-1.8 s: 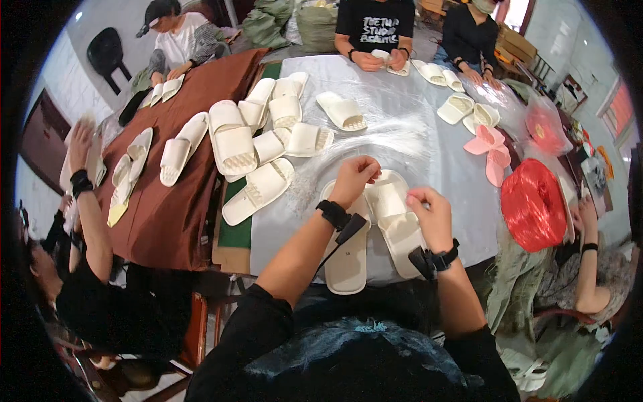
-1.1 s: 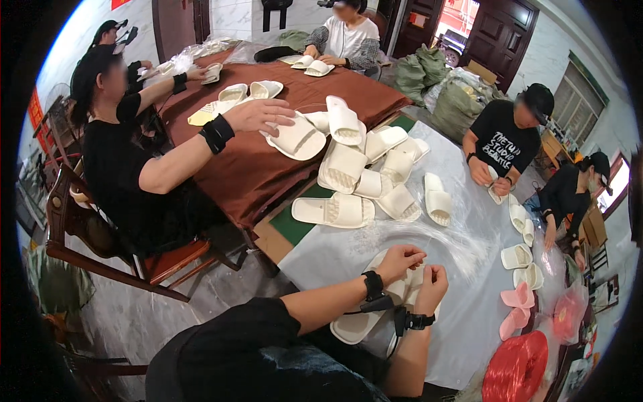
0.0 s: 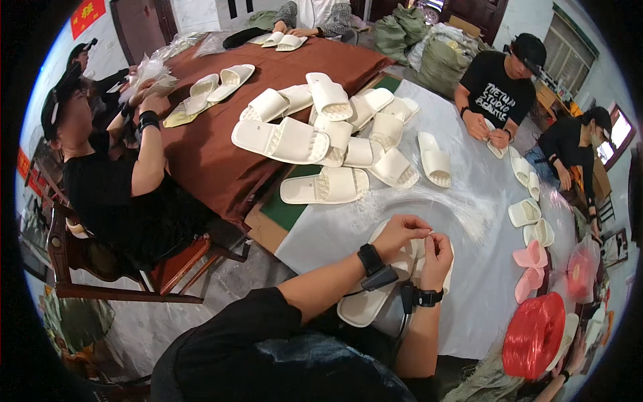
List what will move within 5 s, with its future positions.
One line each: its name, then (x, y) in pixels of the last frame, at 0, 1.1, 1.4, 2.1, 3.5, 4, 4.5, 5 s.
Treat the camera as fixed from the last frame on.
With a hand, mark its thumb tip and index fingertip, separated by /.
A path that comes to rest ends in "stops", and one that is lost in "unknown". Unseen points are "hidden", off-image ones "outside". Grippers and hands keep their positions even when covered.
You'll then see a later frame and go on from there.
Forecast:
left hand: (427, 233)/(429, 231) (417, 225)/(424, 226) (419, 222)/(423, 227) (421, 224)/(425, 230) (419, 224)/(422, 228) (430, 236)/(430, 240) stops

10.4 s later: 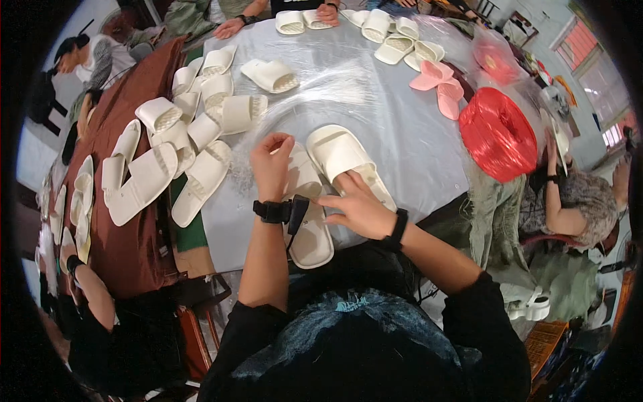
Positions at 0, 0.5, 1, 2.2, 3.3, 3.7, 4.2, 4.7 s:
cream slide slipper: (306, 209) (327, 206) (502, 111) (505, 116) stops
cream slide slipper: (349, 169) (363, 165) (531, 129) (525, 154) stops
cream slide slipper: (144, 179) (144, 179) (144, 179) (122, 120) (337, 192) (303, 194) (302, 194) (311, 205)
cream slide slipper: (138, 194) (138, 194) (138, 194) (128, 145) (367, 168) (347, 177) (342, 189) (342, 189)
left hand: (291, 140)/(292, 141) (279, 178)/(276, 175) (292, 205)/(288, 202) (115, 125)/(111, 103) (323, 192)/(319, 161) (284, 196)/(282, 169) (285, 190)/(280, 171) (309, 142)/(304, 134)
right hand: (328, 218)/(323, 200) (344, 205)/(351, 191) (512, 119)/(515, 113) (374, 167)/(372, 128) (379, 178)/(386, 147) (366, 187)/(359, 154) (369, 186)/(362, 159) (336, 127)/(336, 118)

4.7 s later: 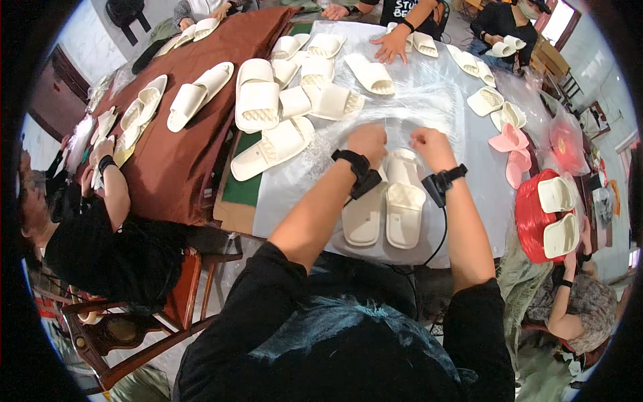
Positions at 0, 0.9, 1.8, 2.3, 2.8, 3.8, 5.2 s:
thin clear plastic tie: (398, 137) (390, 142) (401, 148) (389, 151) (393, 153) (387, 150) (386, 151)
left hand: (383, 149)/(381, 139) (385, 139)/(385, 138) (391, 153)/(390, 150) (385, 153)/(385, 151) (385, 155)/(386, 154) (383, 154)/(383, 153) (379, 154)/(381, 152)
right hand: (413, 145)/(414, 137) (395, 145)/(396, 144) (406, 146)/(407, 149) (393, 149)/(396, 149) (397, 147)/(398, 149) (392, 150)/(394, 149) (390, 150)/(391, 151)

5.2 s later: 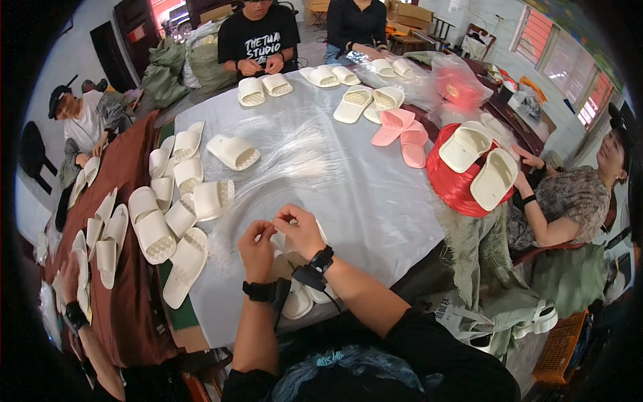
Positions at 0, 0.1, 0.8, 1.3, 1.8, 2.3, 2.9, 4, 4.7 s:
thin clear plastic tie: (273, 223) (274, 222) (273, 227) (272, 224) (280, 213) (290, 215) (277, 216) (274, 222) (284, 222)
left hand: (269, 229)/(270, 226) (270, 229)/(272, 226) (266, 230)/(266, 228) (267, 226)/(269, 223) (278, 219)/(279, 216) (285, 219)/(285, 217) (272, 216)/(273, 214) (271, 224)/(273, 221) (285, 227)/(284, 222)
right hand: (275, 222)/(277, 221) (277, 220)/(279, 220) (275, 221)/(277, 222) (273, 221)/(276, 223) (282, 213)/(282, 217) (294, 209)/(298, 214) (281, 211)/(283, 216) (276, 220)/(277, 219) (287, 222)/(289, 220)

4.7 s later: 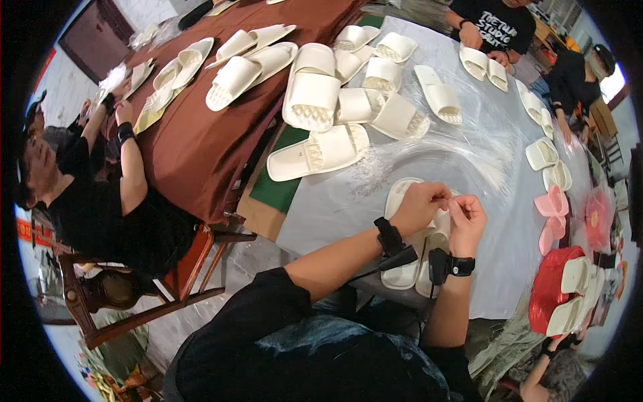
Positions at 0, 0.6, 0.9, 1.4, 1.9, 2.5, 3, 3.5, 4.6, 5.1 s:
cream slide slipper: (402, 239) (402, 239) (402, 239) (407, 242) (588, 255) (590, 265) (576, 253) (598, 264) hidden hidden
cream slide slipper: (435, 251) (435, 251) (447, 245) (450, 234) (601, 284) (589, 299) (589, 300) (612, 294) hidden hidden
cream slide slipper: (312, 95) (312, 95) (312, 95) (312, 95) (312, 95) (312, 95) (307, 87) (333, 29) (399, 223) (412, 240)
cream slide slipper: (312, 65) (312, 65) (312, 65) (312, 65) (312, 65) (312, 65) (312, 59) (345, 63) (464, 307) (469, 256)
left hand: (445, 203)/(446, 199) (443, 197)/(444, 195) (424, 180)/(425, 179) (430, 214)/(440, 204) (397, 210)/(407, 195) (362, 192)/(367, 182) (316, 96)/(321, 67) (351, 45)/(315, 24) (396, 230)/(392, 193) (402, 232)/(434, 206)
right hand: (451, 202)/(455, 202) (465, 200)/(469, 197) (426, 277)/(427, 265) (404, 247)/(418, 233) (583, 264)/(590, 268) (586, 284)/(592, 279) (576, 268)/(583, 254) (486, 249)/(497, 220) (508, 284)/(510, 270) (511, 220)/(508, 212)

